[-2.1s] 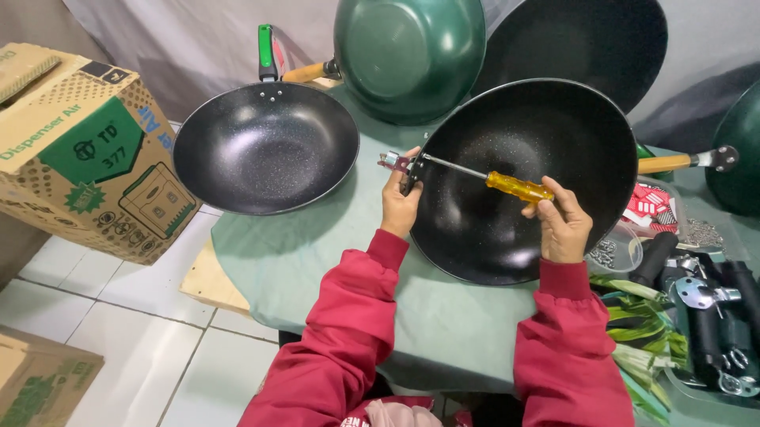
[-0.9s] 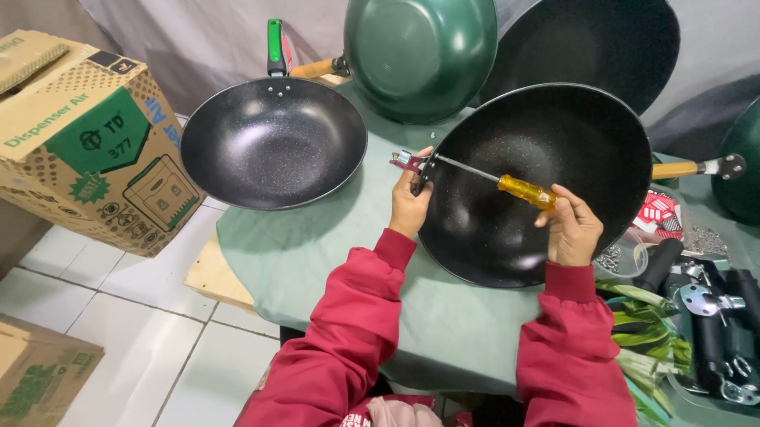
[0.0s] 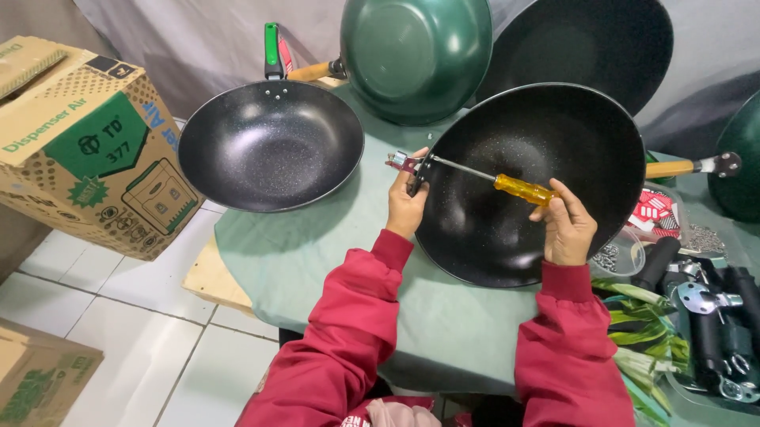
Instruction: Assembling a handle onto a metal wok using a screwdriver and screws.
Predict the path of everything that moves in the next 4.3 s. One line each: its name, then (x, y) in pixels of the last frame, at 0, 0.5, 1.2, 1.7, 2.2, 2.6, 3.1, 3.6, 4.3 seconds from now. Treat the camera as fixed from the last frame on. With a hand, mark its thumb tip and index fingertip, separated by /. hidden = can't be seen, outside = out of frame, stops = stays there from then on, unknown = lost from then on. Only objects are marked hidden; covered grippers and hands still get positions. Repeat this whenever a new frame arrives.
left hand: (426, 185)/(423, 152) (427, 186)/(424, 152) (431, 182)/(431, 157) (430, 184)/(425, 177) (427, 185)/(421, 171) (421, 183)/(412, 162) (419, 185)/(414, 166) (422, 181)/(411, 159) (416, 181)/(408, 161)
right hand: (554, 200)/(557, 181) (554, 201)/(553, 181) (558, 199)/(549, 183) (555, 198)/(547, 187) (551, 199)/(546, 186) (540, 204)/(545, 184) (547, 209)/(541, 178) (540, 198)/(533, 184) (535, 205)/(536, 184)

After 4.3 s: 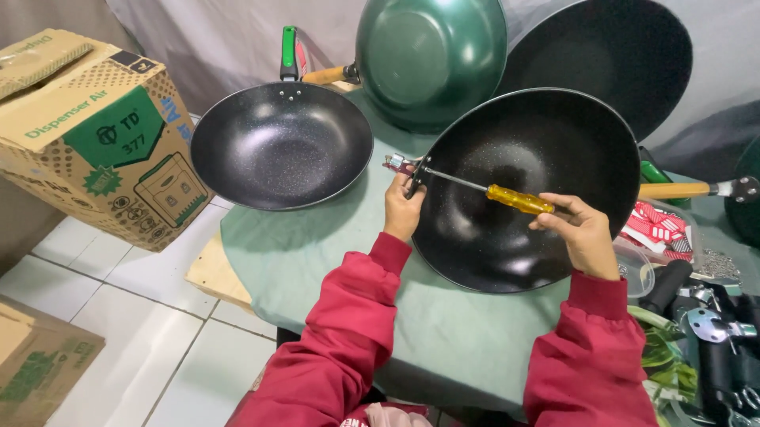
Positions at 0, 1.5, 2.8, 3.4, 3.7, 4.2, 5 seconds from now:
right hand: (541, 217)/(542, 196) (547, 214)/(547, 191) (545, 212)/(548, 189) (544, 212)/(545, 192) (551, 204)/(546, 194) (545, 213)/(547, 192) (543, 209)/(546, 187)

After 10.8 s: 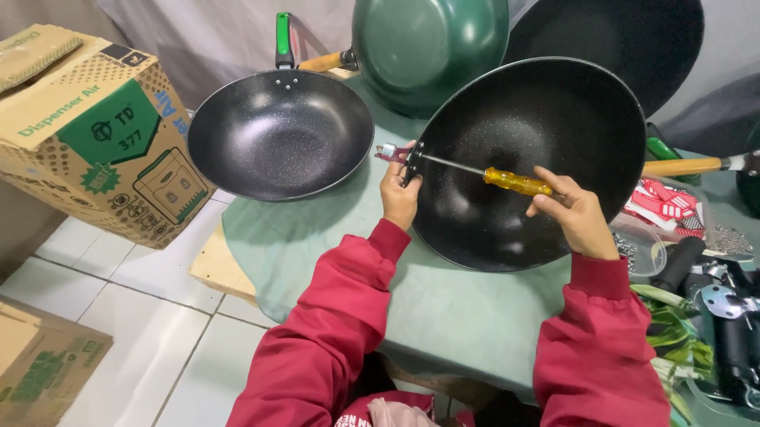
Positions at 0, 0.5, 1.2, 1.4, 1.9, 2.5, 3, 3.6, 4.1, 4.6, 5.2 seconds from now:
yellow-handled screwdriver: (495, 177) (497, 179) (497, 177) (496, 178) (496, 178) (495, 176) (493, 178) (489, 182) (485, 187) stops
right hand: (535, 197)/(536, 170) (541, 190)/(532, 175) (540, 196)/(541, 163) (538, 196)/(538, 168) (538, 195)/(534, 173) (537, 192)/(537, 165) (534, 191)/(527, 175) (528, 199)/(521, 182) stops

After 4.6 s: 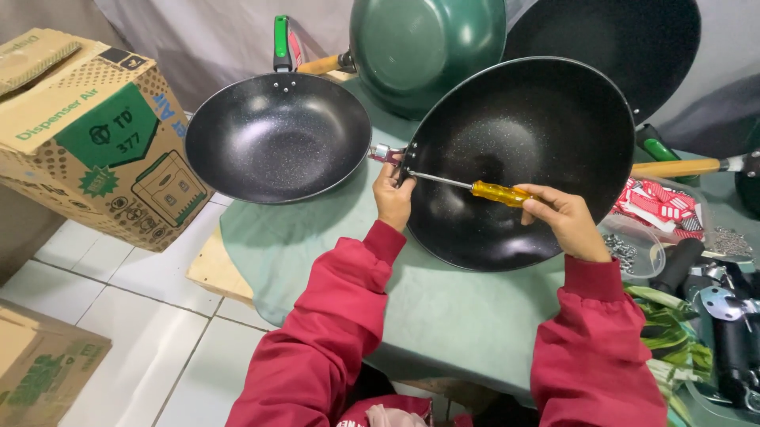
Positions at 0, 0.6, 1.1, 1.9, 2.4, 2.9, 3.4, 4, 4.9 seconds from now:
right hand: (525, 204)/(516, 186) (525, 207)/(520, 186) (534, 209)/(528, 183) (537, 203)/(529, 192) (532, 209)/(527, 189) (530, 212)/(524, 182) (532, 211)/(529, 185) (525, 213)/(525, 188) (536, 206)/(531, 179)

